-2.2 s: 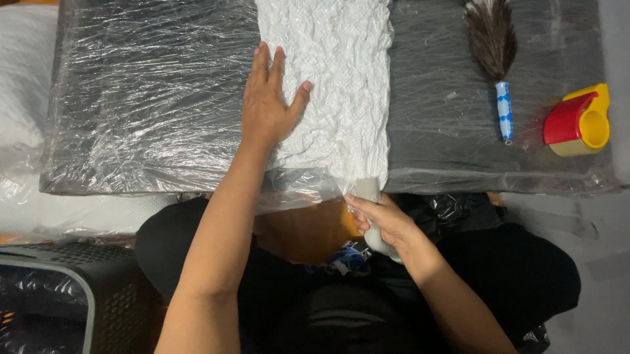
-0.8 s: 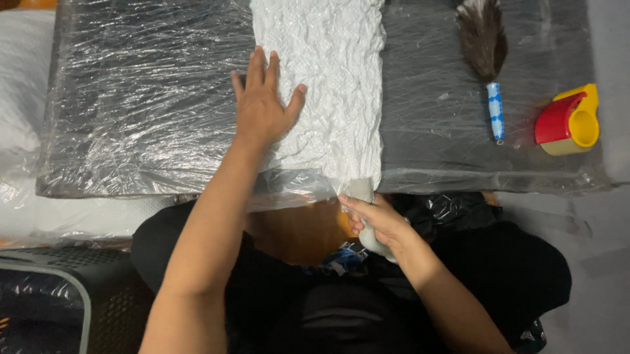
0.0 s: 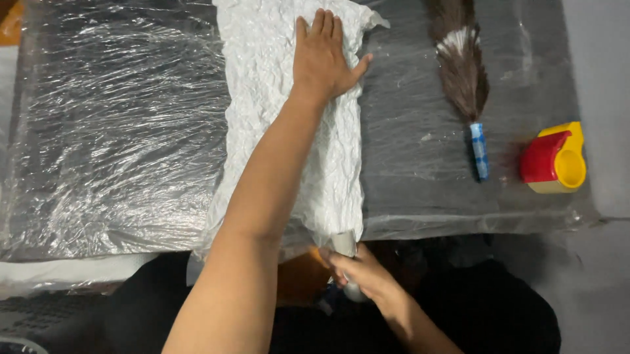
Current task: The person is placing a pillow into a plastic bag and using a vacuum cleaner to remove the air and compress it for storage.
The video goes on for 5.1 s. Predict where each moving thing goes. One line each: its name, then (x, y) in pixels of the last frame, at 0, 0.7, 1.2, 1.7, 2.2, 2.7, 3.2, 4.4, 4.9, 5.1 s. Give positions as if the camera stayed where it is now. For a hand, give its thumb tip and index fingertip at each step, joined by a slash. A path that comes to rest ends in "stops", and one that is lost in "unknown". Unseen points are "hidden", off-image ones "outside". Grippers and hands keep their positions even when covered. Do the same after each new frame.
white pillow in clear plastic bag: (303, 123) (303, 124) (300, 132) (297, 129) (305, 110) (299, 125) (295, 127) (293, 128) (290, 128) (288, 133)
vacuum hose with grey nozzle: (349, 272) (352, 274) (353, 278) (357, 286) (356, 283) (358, 294) (355, 290) (346, 281) stops
right hand: (324, 253)/(327, 261) (329, 259)/(327, 258) (323, 245)/(336, 261) (328, 245)/(338, 252) (332, 228)/(342, 237) (329, 228)/(343, 254) (325, 236)/(342, 248) (324, 213)/(334, 221) (321, 210)/(330, 216) (319, 212)/(326, 218)

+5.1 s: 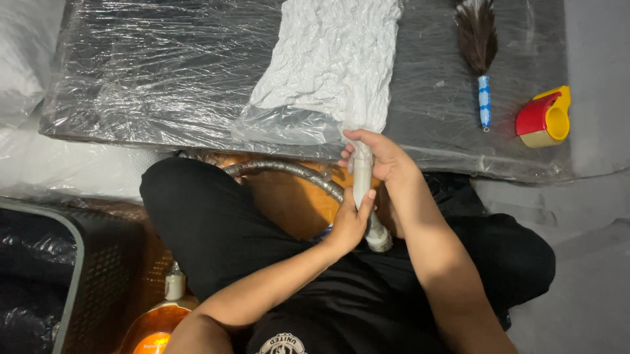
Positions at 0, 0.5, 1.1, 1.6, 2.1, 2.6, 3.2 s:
white pillow in clear plastic bag: (333, 51) (340, 41) (345, 41) (344, 39) (349, 33) (377, 38) (357, 36)
vacuum hose with grey nozzle: (362, 187) (345, 201) (316, 202) (364, 188) (353, 185) stops
left hand: (373, 190)/(366, 198) (354, 210)/(346, 207) (305, 188)/(307, 198) (351, 165)/(341, 176) (314, 50)/(282, 59) outside (334, 64)/(318, 83)
right hand: (346, 131)/(349, 141) (367, 112)/(370, 125) (393, 124)/(397, 130) (393, 129)/(398, 124) (399, 139)/(419, 105) (376, 138)/(395, 116) (348, 131)/(353, 125)

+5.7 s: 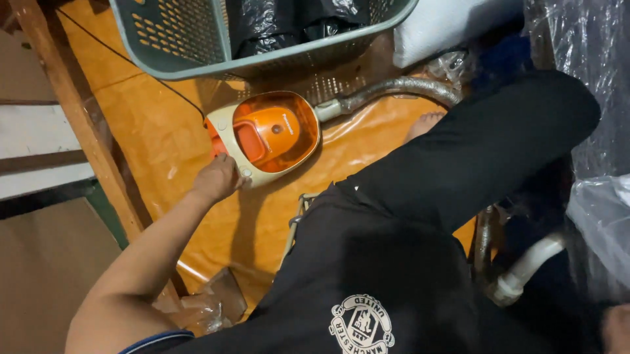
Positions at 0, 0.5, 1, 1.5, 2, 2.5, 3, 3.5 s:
white pillow in clear plastic bag: hidden (614, 215) outside outside outside outside outside outside
left hand: (245, 183)/(230, 171) (242, 180)/(227, 173) (317, 163)/(297, 154) outside/(600, 311) outside outside/(617, 344) outside outside/(623, 348)

